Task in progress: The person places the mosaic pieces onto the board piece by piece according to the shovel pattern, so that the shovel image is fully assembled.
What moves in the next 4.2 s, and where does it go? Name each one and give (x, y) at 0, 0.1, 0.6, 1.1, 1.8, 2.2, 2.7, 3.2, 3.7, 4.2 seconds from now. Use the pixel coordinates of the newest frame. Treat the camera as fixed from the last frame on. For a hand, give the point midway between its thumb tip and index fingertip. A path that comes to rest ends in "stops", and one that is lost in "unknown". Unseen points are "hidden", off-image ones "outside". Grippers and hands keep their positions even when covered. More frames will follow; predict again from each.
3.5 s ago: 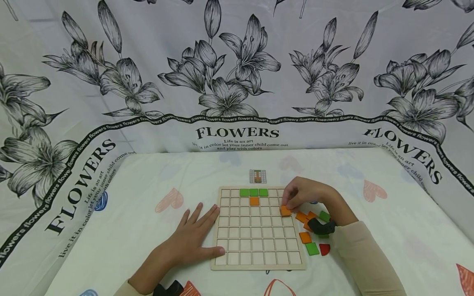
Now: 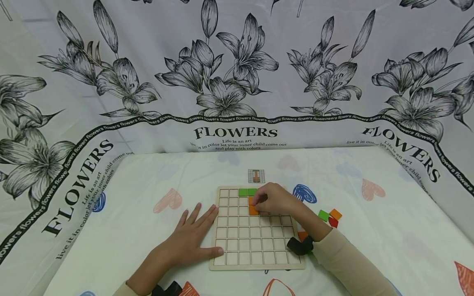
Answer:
orange square tile: (302, 235) (302, 235) (302, 235) (302, 235) (302, 235) (301, 234) (302, 237) (302, 237) (295, 239) (290, 239)
right hand: (249, 209) (249, 210) (249, 211) (250, 212) (279, 225) (293, 238) (296, 238) (297, 237) (291, 237) (286, 238)

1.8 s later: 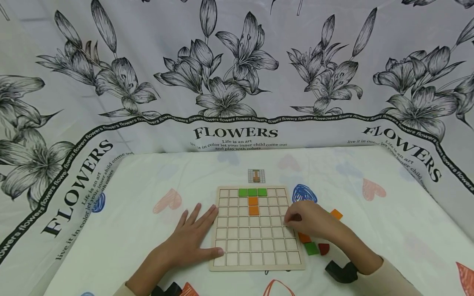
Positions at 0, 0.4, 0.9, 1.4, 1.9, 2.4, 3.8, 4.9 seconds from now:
orange square tile: (304, 238) (304, 237) (305, 240) (304, 239) (297, 241) (292, 242) (284, 241) (272, 240)
right hand: (281, 227) (295, 240) (298, 241) (299, 239) (293, 240) (289, 240) (279, 239) (268, 239)

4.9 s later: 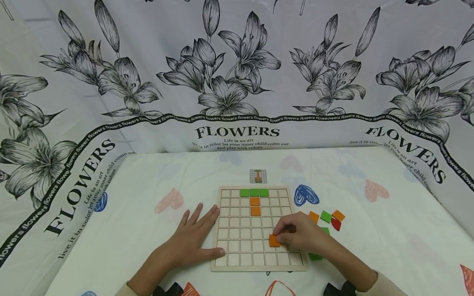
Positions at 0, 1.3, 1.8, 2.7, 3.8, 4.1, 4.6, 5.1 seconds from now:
orange square tile: (274, 241) (266, 233) (261, 227) (258, 222) stops
right hand: (270, 240) (261, 232) (256, 226) (254, 221) (255, 224) (255, 232) (284, 218) (298, 218)

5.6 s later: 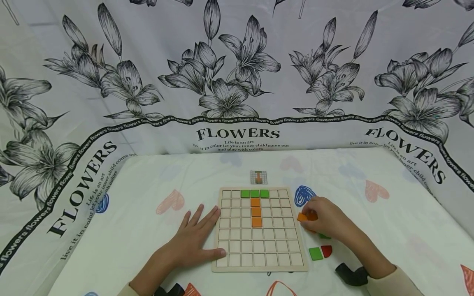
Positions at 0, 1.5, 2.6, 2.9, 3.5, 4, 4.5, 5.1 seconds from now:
orange square tile: (303, 218) (282, 220) (260, 230) (255, 232) (248, 234) stops
right hand: (297, 222) (277, 223) (255, 233) (250, 235) (243, 238) (242, 238) (240, 238) (269, 230)

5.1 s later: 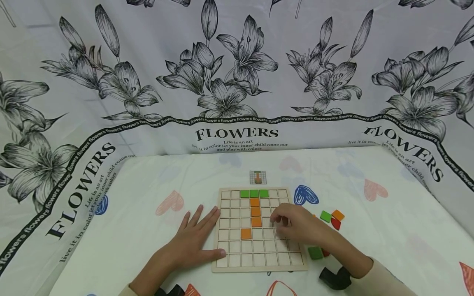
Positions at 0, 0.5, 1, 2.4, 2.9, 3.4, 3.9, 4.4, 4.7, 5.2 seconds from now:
orange square tile: (311, 220) (312, 220) (317, 218) (305, 225) (300, 229) (296, 235) (291, 239) (290, 239) (288, 240) (281, 239)
right hand: (268, 229) (299, 227) (305, 227) (298, 230) (293, 233) (290, 240) (285, 244) (283, 244) (281, 244) (274, 245)

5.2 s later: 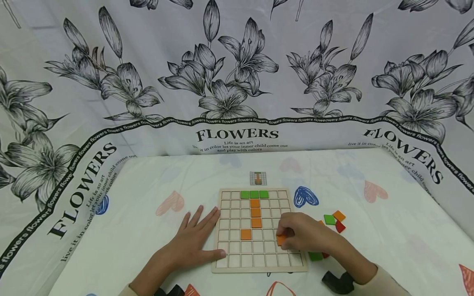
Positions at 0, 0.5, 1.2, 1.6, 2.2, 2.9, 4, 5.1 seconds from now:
orange square tile: (281, 240) (273, 240) (262, 241) (256, 237) stops
right hand: (274, 245) (267, 246) (255, 246) (250, 243) (249, 239) (254, 246) (310, 229) (309, 225)

